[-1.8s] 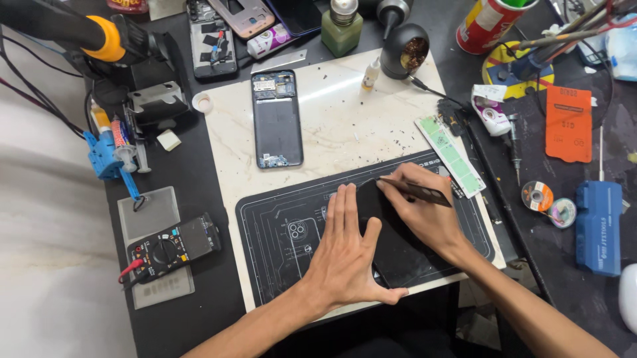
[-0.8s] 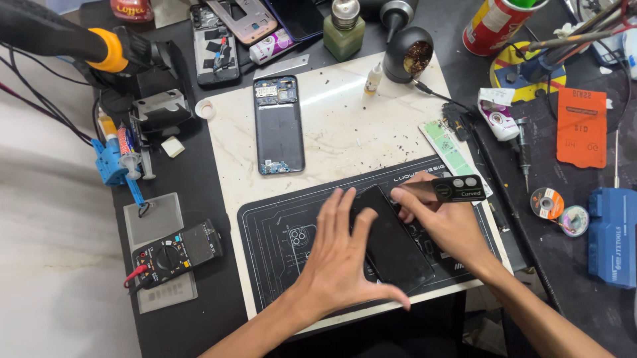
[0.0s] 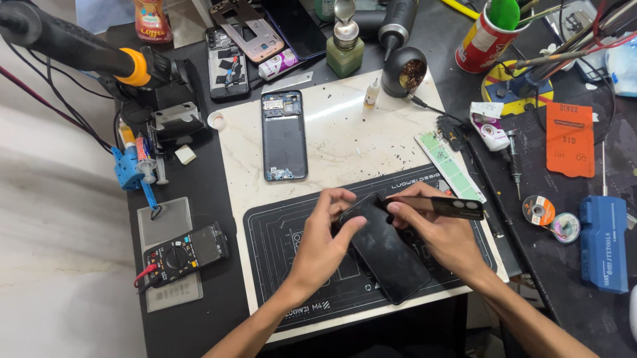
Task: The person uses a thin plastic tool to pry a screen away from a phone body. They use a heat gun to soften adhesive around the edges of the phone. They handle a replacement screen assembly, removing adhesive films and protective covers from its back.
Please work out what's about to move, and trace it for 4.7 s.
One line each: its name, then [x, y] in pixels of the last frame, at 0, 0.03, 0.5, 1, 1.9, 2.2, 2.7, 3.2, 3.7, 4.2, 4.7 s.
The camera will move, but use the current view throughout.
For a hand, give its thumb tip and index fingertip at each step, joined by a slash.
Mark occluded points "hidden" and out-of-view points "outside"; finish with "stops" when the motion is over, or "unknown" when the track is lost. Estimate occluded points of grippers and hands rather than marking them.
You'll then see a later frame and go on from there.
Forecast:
black phone screen assembly: [384, 249] [383, 248] [370, 220] [375, 223] [376, 224] [376, 224] [376, 224] [378, 222] [376, 220] [368, 225] [367, 229]
thin flat pry tool with black label: [436, 206] [438, 206] [476, 229] [469, 242] [460, 244] [460, 246] [460, 247] [458, 245] [445, 243] [453, 235] [459, 229]
left hand: [365, 220]/[353, 199] [364, 219]/[355, 196] [366, 218]/[372, 185] [362, 211]/[376, 192] [363, 219]/[375, 199] [362, 219]/[378, 196] [362, 219]/[376, 197] [362, 220]/[375, 198] [359, 214]/[371, 193] [345, 218]/[364, 202] [343, 219]/[367, 208]
right hand: [392, 209]/[389, 207] [395, 208]/[391, 205] [418, 212]/[416, 198] [408, 220]/[412, 207] [402, 220]/[408, 210] [401, 221]/[407, 211] [400, 222]/[407, 212] [400, 220]/[406, 212] [393, 214]/[399, 208] [392, 220]/[392, 210] [394, 228]/[392, 216]

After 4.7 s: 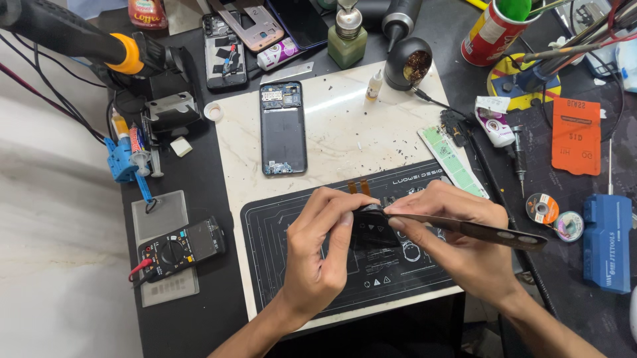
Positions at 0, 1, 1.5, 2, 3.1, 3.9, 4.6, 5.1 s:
black phone screen assembly: [370, 227] [361, 243] [342, 254] [354, 249] [343, 242] [351, 243] [352, 248] [371, 249]
thin flat pry tool with black label: [466, 229] [457, 211] [476, 144] outside outside [427, 211] [426, 204] [425, 206]
left hand: [346, 216]/[371, 205] [357, 199]/[373, 188] [368, 196]/[379, 194] [384, 243]/[374, 205] [368, 251]/[359, 201] [375, 242]/[353, 194] [340, 319]/[362, 222] [379, 318]/[370, 223]
right hand: [399, 227]/[397, 214] [397, 216]/[399, 214] [428, 147]/[425, 146] [354, 22]/[366, 18] [347, 10]/outside [392, 212]/[388, 198] [389, 207]/[389, 206] [385, 206]/[386, 204]

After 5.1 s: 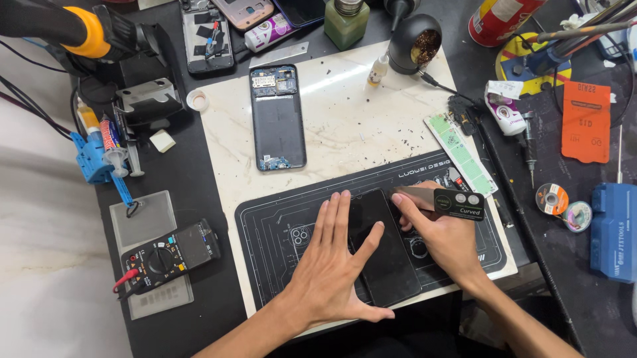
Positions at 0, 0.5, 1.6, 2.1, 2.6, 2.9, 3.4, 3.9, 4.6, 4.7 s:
black phone screen assembly: [382, 248] [384, 246] [382, 247] [380, 247] [381, 246] [381, 248] [383, 247] [384, 235] [379, 217] [383, 216]
thin flat pry tool with black label: [440, 201] [438, 202] [428, 197] [426, 181] [422, 156] [425, 161] [430, 162] [475, 183] [520, 246] [524, 249]
left hand: [392, 319]/[382, 220] [395, 319]/[381, 220] [390, 317]/[378, 219] [386, 318]/[377, 219] [385, 320]/[381, 221] [379, 330]/[384, 226] [402, 254]/[352, 198] [410, 251]/[364, 191] [410, 217]/[388, 204] [415, 221]/[392, 207]
right hand: [397, 201]/[397, 199] [395, 199]/[396, 197] [388, 192]/[388, 190] [388, 189]/[387, 187] [391, 185]/[391, 184] [395, 188]/[392, 184] [396, 187]/[395, 182] [419, 206]/[417, 194] [440, 228]/[441, 205] [441, 229]/[444, 206]

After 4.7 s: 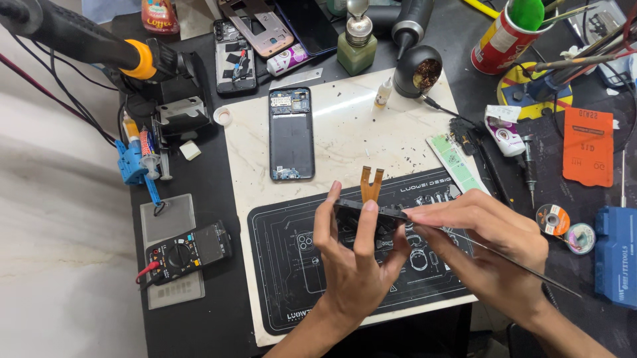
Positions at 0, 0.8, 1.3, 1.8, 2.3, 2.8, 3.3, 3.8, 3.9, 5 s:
thin flat pry tool with black label: [492, 251] [495, 263] [499, 262] stops
left hand: [403, 228]/[373, 207] [409, 226]/[382, 230] [410, 227]/[383, 231] [408, 226]/[390, 233] [407, 227]/[390, 234] [402, 228]/[405, 234] [402, 229]/[411, 233] [401, 228]/[413, 234] [402, 228]/[413, 233] [400, 229]/[408, 233]
right hand: [421, 233]/[421, 210] [431, 238]/[432, 218] [432, 235]/[433, 218] [432, 236]/[433, 219] [434, 236]/[432, 221] [432, 239]/[430, 222] stops

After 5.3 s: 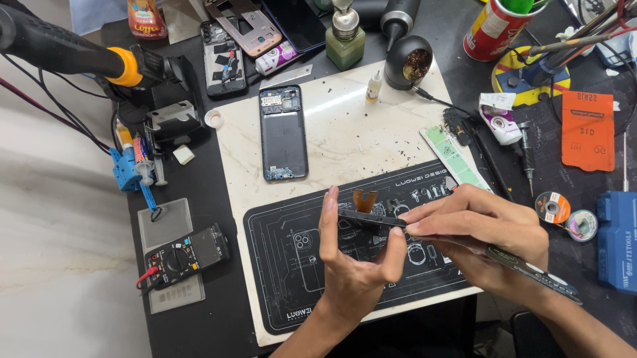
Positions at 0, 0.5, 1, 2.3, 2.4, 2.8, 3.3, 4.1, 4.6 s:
black phone screen assembly: [371, 221] [366, 221] [369, 224] [362, 238] [359, 238] [356, 238] [358, 240] [370, 215] [365, 207]
thin flat pry tool with black label: [493, 254] [495, 261] [450, 305] [438, 320] [443, 313] [464, 306] [463, 300] [488, 243] [453, 161]
left hand: [397, 227]/[399, 235] [404, 238]/[402, 224] [399, 239]/[403, 232] [404, 250]/[384, 255] [402, 247]/[383, 253] [410, 248]/[352, 253] [407, 248]/[356, 229] [410, 230]/[373, 186] [392, 214]/[342, 153]
right hand: [420, 241]/[415, 221] [421, 232]/[433, 217] [407, 257]/[426, 251] [403, 288]/[413, 270] [413, 294]/[414, 270] [404, 274]/[411, 258] [402, 273]/[411, 255] [419, 232]/[416, 207] [407, 194]/[399, 193]

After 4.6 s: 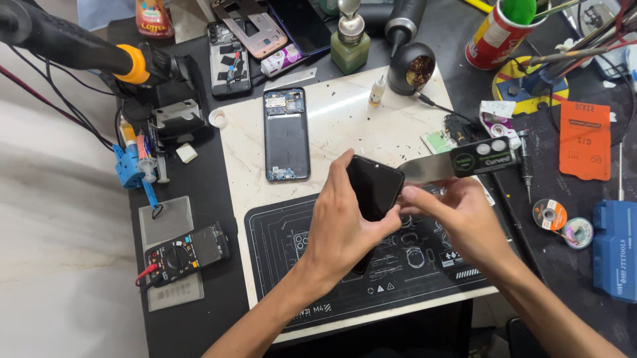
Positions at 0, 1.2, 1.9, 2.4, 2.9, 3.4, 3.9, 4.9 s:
black phone screen assembly: [369, 204] [364, 225] [364, 228] [367, 233] [367, 234] [367, 237] [368, 233] [373, 240]
thin flat pry tool with black label: [458, 161] [443, 166] [441, 169] [443, 167] [441, 167] [440, 172] [445, 172] [455, 194]
left hand: [396, 211]/[349, 150] [339, 165]/[395, 166] [344, 168]/[399, 175] [353, 175]/[401, 216] [356, 176]/[398, 228] [362, 181]/[397, 231] [359, 187]/[399, 206] [358, 197]/[404, 219]
right hand: [412, 193]/[403, 191] [419, 178]/[409, 175] [414, 184]/[407, 178] [414, 187]/[410, 179] [412, 191]/[412, 188] [410, 199]/[410, 193] [422, 203]/[413, 188] [425, 216]/[418, 201]

